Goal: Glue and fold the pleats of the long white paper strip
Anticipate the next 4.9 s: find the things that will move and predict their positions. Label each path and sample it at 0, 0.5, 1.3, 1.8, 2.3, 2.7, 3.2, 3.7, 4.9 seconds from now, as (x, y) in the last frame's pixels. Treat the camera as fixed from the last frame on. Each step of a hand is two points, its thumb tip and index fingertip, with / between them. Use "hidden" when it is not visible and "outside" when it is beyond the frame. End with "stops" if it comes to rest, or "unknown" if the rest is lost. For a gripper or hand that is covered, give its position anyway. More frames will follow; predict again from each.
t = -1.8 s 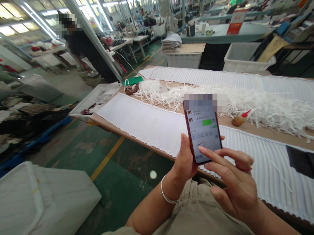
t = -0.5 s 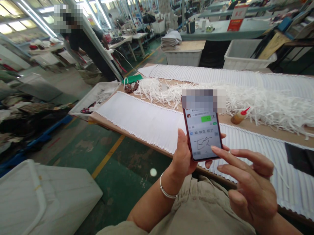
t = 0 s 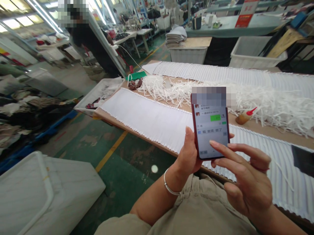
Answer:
smartphone in red case: (210, 123) (208, 124) (205, 121) (204, 121) (203, 121) (206, 122) (207, 123) (206, 122) (208, 123)
left hand: (184, 124)/(225, 128) (183, 125)/(221, 129) (180, 122)/(217, 124) (179, 122)/(216, 125) (178, 123)/(222, 130) (180, 123)/(220, 126) (182, 124)/(221, 128) (180, 123)/(220, 126) (183, 124)/(223, 126)
right hand: (226, 184)/(215, 165) (216, 178)/(209, 160) (215, 174)/(209, 159) (213, 175)/(207, 159) (226, 186)/(217, 165) (217, 182)/(210, 163) (214, 177)/(209, 160) (216, 182)/(208, 163) (241, 177)/(228, 155)

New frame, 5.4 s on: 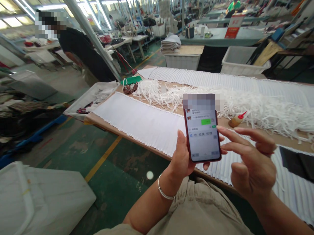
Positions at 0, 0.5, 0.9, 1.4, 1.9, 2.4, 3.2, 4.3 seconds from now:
smartphone in red case: (202, 128) (195, 127) (191, 128) (197, 129) (197, 129) (195, 127) (198, 129) (199, 128)
left hand: (179, 128)/(216, 129) (171, 128)/(211, 130) (169, 128)/(209, 130) (173, 128)/(213, 132) (173, 128)/(216, 135) (172, 127)/(211, 131) (174, 129)/(213, 133) (205, 147)/(213, 133)
right hand: (235, 165)/(222, 148) (240, 178)/(223, 158) (232, 195)/(217, 179) (229, 199)/(215, 183) (229, 198)/(215, 183) (227, 204)/(212, 183) (225, 204)/(214, 185) (228, 211)/(217, 198)

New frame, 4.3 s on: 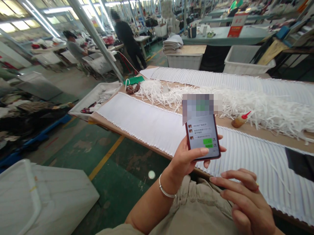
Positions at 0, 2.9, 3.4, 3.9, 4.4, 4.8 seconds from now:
smartphone in red case: (202, 128) (199, 137) (206, 138) (198, 138) (197, 135) (196, 133)
left hand: (208, 147)/(216, 133) (209, 161)/(216, 142) (217, 164)/(223, 145) (208, 163)/(215, 145) (208, 162)/(216, 144) (199, 149)/(211, 139)

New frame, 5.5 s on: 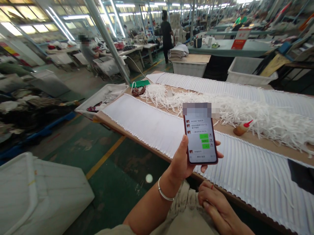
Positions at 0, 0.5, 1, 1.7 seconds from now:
smartphone in red case: (200, 134) (199, 132) (197, 125) (196, 117)
left hand: (184, 135)/(214, 136) (182, 131)/(211, 133) (179, 124)/(209, 125) (176, 117)/(208, 116)
right hand: (206, 204)/(205, 211) (204, 200)/(207, 209) (201, 208)/(211, 217) (203, 210)/(211, 218)

